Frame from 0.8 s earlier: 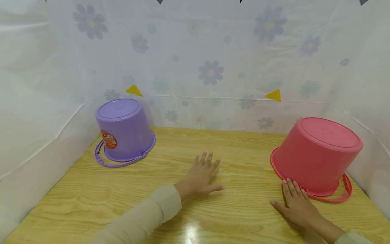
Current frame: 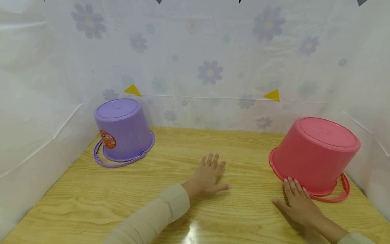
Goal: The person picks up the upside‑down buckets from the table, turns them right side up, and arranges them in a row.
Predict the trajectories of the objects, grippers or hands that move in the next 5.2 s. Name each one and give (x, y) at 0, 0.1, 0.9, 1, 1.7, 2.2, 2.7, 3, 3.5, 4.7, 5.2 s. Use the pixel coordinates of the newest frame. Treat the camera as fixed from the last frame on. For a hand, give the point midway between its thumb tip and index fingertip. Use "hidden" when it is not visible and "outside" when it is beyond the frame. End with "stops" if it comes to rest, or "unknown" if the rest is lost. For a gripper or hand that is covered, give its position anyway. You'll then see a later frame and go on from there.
pink plastic bucket: (314, 157) (314, 157) (314, 157) (314, 157) (314, 157) (314, 157) (311, 157) (309, 157) (303, 156) (291, 156) (289, 154)

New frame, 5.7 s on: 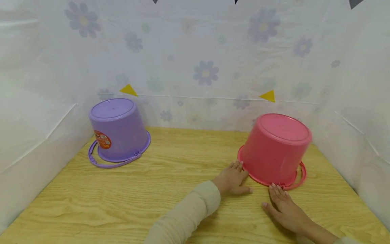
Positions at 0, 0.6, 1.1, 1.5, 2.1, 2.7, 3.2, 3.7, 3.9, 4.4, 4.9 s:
pink plastic bucket: (275, 150) (270, 148) (266, 147) (263, 147) (259, 146) (256, 147) (254, 148) (251, 149) (250, 150) (248, 151) (244, 152)

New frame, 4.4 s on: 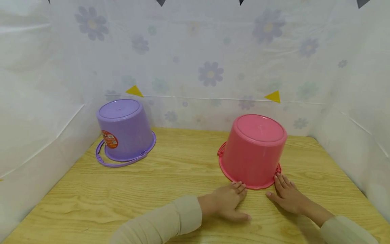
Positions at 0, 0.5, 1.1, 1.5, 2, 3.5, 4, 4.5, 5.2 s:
pink plastic bucket: (253, 151) (249, 153) (246, 155) (244, 156) stops

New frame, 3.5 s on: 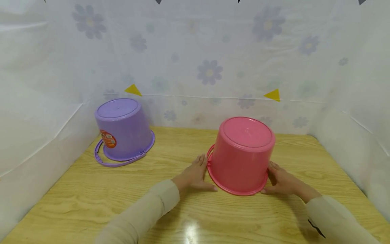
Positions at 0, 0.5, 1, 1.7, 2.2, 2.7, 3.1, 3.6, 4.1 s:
pink plastic bucket: (241, 156) (241, 155) (242, 157) (242, 156) (241, 145) (241, 132) (241, 132) (242, 133) (242, 141)
left hand: (214, 171) (215, 170) (216, 172) (218, 170) (216, 159) (215, 149) stops
right hand: (261, 175) (261, 176) (261, 182) (265, 178) (270, 167) (271, 156) (274, 157) stops

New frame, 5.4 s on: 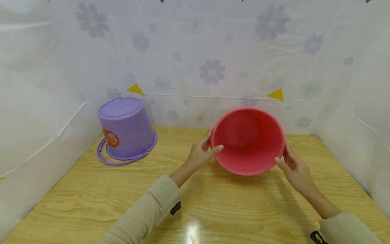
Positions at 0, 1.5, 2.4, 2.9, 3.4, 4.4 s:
pink plastic bucket: (247, 141) (255, 149) (258, 149) stops
left hand: (219, 136) (226, 135) (233, 135) (232, 134) (217, 144) (196, 164)
right hand: (282, 151) (292, 142) (295, 142) (296, 143) (301, 153) (242, 182)

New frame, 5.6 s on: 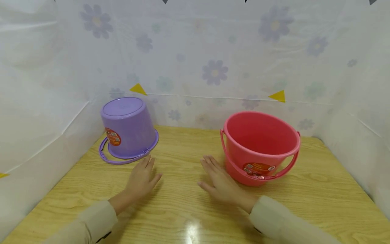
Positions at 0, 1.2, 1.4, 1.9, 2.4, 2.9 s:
left hand: (160, 166) (150, 159) (150, 160) (149, 162) (149, 164) (149, 167)
right hand: (201, 171) (176, 162) (175, 161) (171, 161) (168, 161) (167, 160)

